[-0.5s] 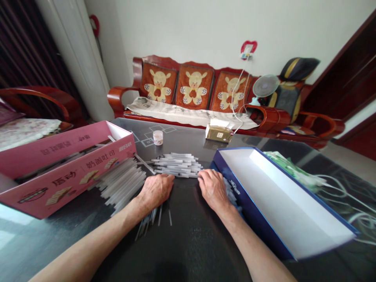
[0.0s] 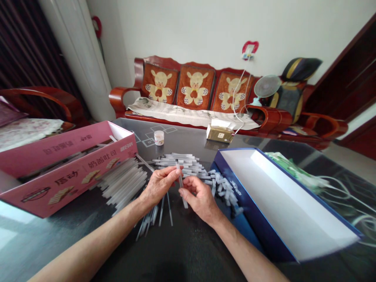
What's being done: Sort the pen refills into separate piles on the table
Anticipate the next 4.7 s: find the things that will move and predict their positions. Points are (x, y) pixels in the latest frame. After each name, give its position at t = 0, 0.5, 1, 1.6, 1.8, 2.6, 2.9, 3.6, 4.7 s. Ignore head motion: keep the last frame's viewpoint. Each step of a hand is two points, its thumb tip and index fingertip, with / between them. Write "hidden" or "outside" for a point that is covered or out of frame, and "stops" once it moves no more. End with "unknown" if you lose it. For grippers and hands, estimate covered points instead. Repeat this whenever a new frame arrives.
translucent pen barrel: (182, 186) (168, 181) (164, 182) (163, 182) (163, 182) (163, 182) (163, 182) (164, 182) (173, 185)
left hand: (181, 170)/(183, 170) (183, 180)/(186, 174) (183, 185)/(182, 185) (182, 184)/(179, 186) (181, 184)/(179, 187) (182, 184)/(179, 187) (182, 185)/(179, 187) (183, 185)/(178, 187) (183, 191)/(191, 190)
right hand: (181, 190)/(183, 186) (194, 176)/(190, 175) (189, 181)/(188, 186) (186, 184)/(185, 181) (189, 180)/(187, 181) (188, 182)/(187, 179) (187, 183)/(185, 182) (189, 179)/(186, 185) (202, 175)/(198, 169)

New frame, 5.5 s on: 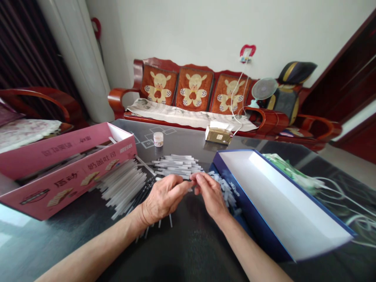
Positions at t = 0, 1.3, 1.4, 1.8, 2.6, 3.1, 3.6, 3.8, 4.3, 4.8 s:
translucent pen barrel: (173, 186) (145, 170) (145, 168) (164, 178) (172, 180) (173, 189) (173, 189) (173, 189) (174, 188) (171, 184)
black ink pen refill: hidden (193, 178) (186, 187) (175, 216) stops
left hand: (182, 191)/(191, 184) (169, 172)/(170, 165) (165, 169)/(168, 161) (175, 183)/(184, 178) (182, 184)/(178, 182) (181, 190)/(183, 188) (187, 188)/(185, 194) (190, 186)/(184, 199) (189, 187)/(187, 196) (184, 182)/(187, 185)
right hand: (198, 175)/(192, 177) (197, 182)/(194, 183) (192, 189)/(190, 190) (188, 181)/(184, 182) (195, 175)/(195, 175) (189, 180)/(185, 181) (191, 179)/(187, 181) (192, 179)/(187, 179) (191, 179)/(187, 178) (209, 169)/(205, 167)

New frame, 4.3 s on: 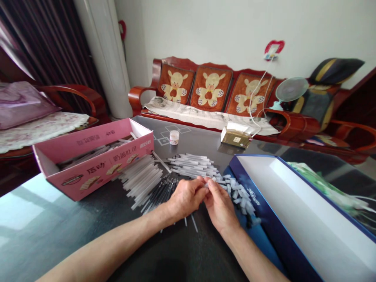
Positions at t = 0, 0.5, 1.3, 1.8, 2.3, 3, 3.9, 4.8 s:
translucent pen barrel: (192, 188) (189, 183) (153, 165) hidden hidden hidden hidden hidden
translucent pen barrel: hidden hidden hidden hidden hidden (180, 165) (184, 173) (182, 173)
translucent pen cap: hidden (229, 174) (233, 182) hidden hidden hidden hidden hidden
left hand: (207, 188)/(204, 197) (203, 183)/(204, 186) (161, 165)/(159, 169) (159, 167)/(159, 170) (176, 166)/(174, 172) (185, 162)/(186, 160) (200, 180)/(198, 175) (199, 177)/(197, 176)
right hand: (210, 180)/(205, 179) (230, 172)/(225, 170) (235, 183)/(233, 178) (209, 182)/(206, 180) (201, 179)/(200, 177) (195, 187)/(188, 183) (209, 176)/(204, 180) (208, 176)/(205, 179)

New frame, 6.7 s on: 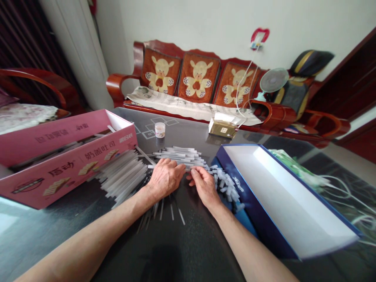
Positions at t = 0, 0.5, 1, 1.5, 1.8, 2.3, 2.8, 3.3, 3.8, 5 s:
translucent pen barrel: (168, 168) (168, 168) (168, 168) (166, 167) (166, 167) (169, 168) (160, 167) (155, 159) (159, 157) (182, 170)
black ink pen refill: hidden hidden hidden hidden hidden hidden (195, 171) (196, 168) (176, 191) hidden
left hand: (184, 170)/(182, 170) (184, 171)/(182, 171) (184, 171)/(182, 171) (183, 169)/(180, 170) (184, 169)/(180, 170) (185, 171)/(184, 170) (185, 169)/(175, 173) (177, 162)/(175, 160) (175, 162)/(178, 159) (188, 174)/(185, 174)
right hand: (192, 170)/(190, 170) (192, 170)/(190, 168) (192, 169)/(190, 167) (194, 169)/(194, 168) (209, 167)/(206, 164) (200, 170)/(196, 165) (201, 170)/(199, 170) (200, 174)/(196, 175) (180, 193)/(176, 200) (196, 167)/(194, 167)

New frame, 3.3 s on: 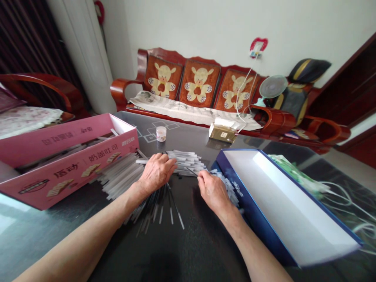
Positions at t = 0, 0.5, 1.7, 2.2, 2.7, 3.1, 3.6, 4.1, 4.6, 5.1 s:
translucent pen barrel: (156, 162) (160, 161) (182, 174) (177, 175) (167, 171) (144, 163) (125, 160) hidden hidden hidden
black ink pen refill: (196, 172) (176, 195) hidden hidden hidden hidden hidden hidden hidden hidden
translucent pen cap: hidden hidden hidden hidden hidden (190, 180) (191, 180) (197, 173) (219, 172) hidden
left hand: (177, 166)/(176, 163) (175, 165)/(179, 163) (188, 178)/(185, 177) (186, 176)/(183, 177) (183, 170)/(176, 180) (155, 158)/(153, 163) (135, 159)/(136, 163) (150, 160)/(150, 159) (169, 171)/(167, 174) (174, 174)/(171, 177)
right hand: (200, 178)/(196, 179) (180, 197)/(175, 204) (196, 171)/(194, 171) (193, 170)/(190, 175) (211, 164)/(208, 165) (187, 181)/(184, 181) (186, 181)/(184, 181) (197, 173)/(197, 166) (224, 174)/(219, 172) (205, 177)/(202, 177)

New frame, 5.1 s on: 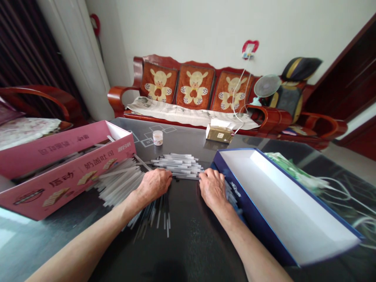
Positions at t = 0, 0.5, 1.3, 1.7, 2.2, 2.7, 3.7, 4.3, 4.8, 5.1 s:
translucent pen barrel: hidden hidden (178, 175) (171, 173) (165, 177) stops
left hand: (171, 178)/(169, 181) (176, 183)/(174, 185) (177, 163)/(180, 167) (181, 174)/(185, 169) (182, 180)/(180, 181) (182, 180)/(178, 181) (182, 180)/(177, 182) stops
right hand: (202, 179)/(200, 179) (202, 178)/(200, 178) (182, 184)/(181, 184) (195, 171)/(190, 170) (188, 174)/(189, 182) (188, 175)/(186, 179) (187, 176)/(185, 180) (185, 180)/(186, 174) (187, 177)/(185, 175) (185, 178)/(185, 180)

